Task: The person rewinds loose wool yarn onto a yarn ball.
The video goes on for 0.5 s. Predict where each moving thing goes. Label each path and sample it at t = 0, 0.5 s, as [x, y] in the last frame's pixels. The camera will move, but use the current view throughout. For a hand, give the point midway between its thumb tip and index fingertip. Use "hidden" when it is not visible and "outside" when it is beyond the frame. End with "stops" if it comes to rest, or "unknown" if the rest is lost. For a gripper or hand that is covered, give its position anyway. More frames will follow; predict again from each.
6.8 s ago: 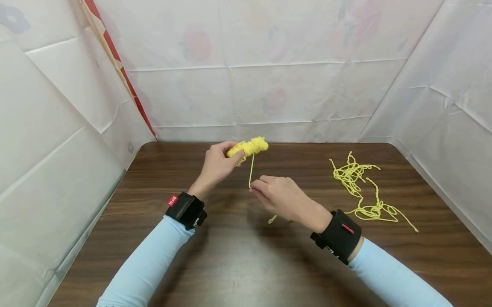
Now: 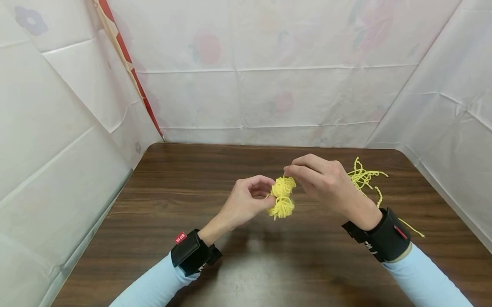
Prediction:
right hand: [285, 172] [287, 160]

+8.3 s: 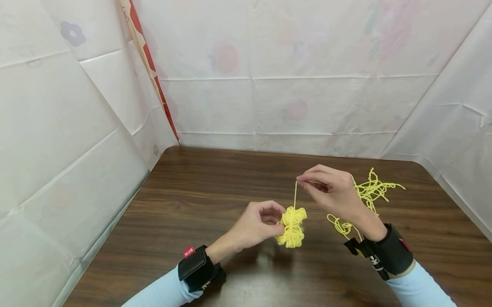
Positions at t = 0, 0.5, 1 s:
yellow yarn ball with trailing strand: [291, 227] [291, 226] [276, 200]
left hand: [279, 224] [278, 222] [268, 204]
right hand: [294, 184] [300, 181] [307, 191]

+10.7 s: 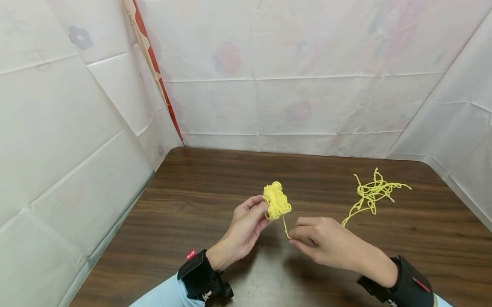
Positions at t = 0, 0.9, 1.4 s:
yellow yarn ball with trailing strand: hidden [286, 214] [291, 228]

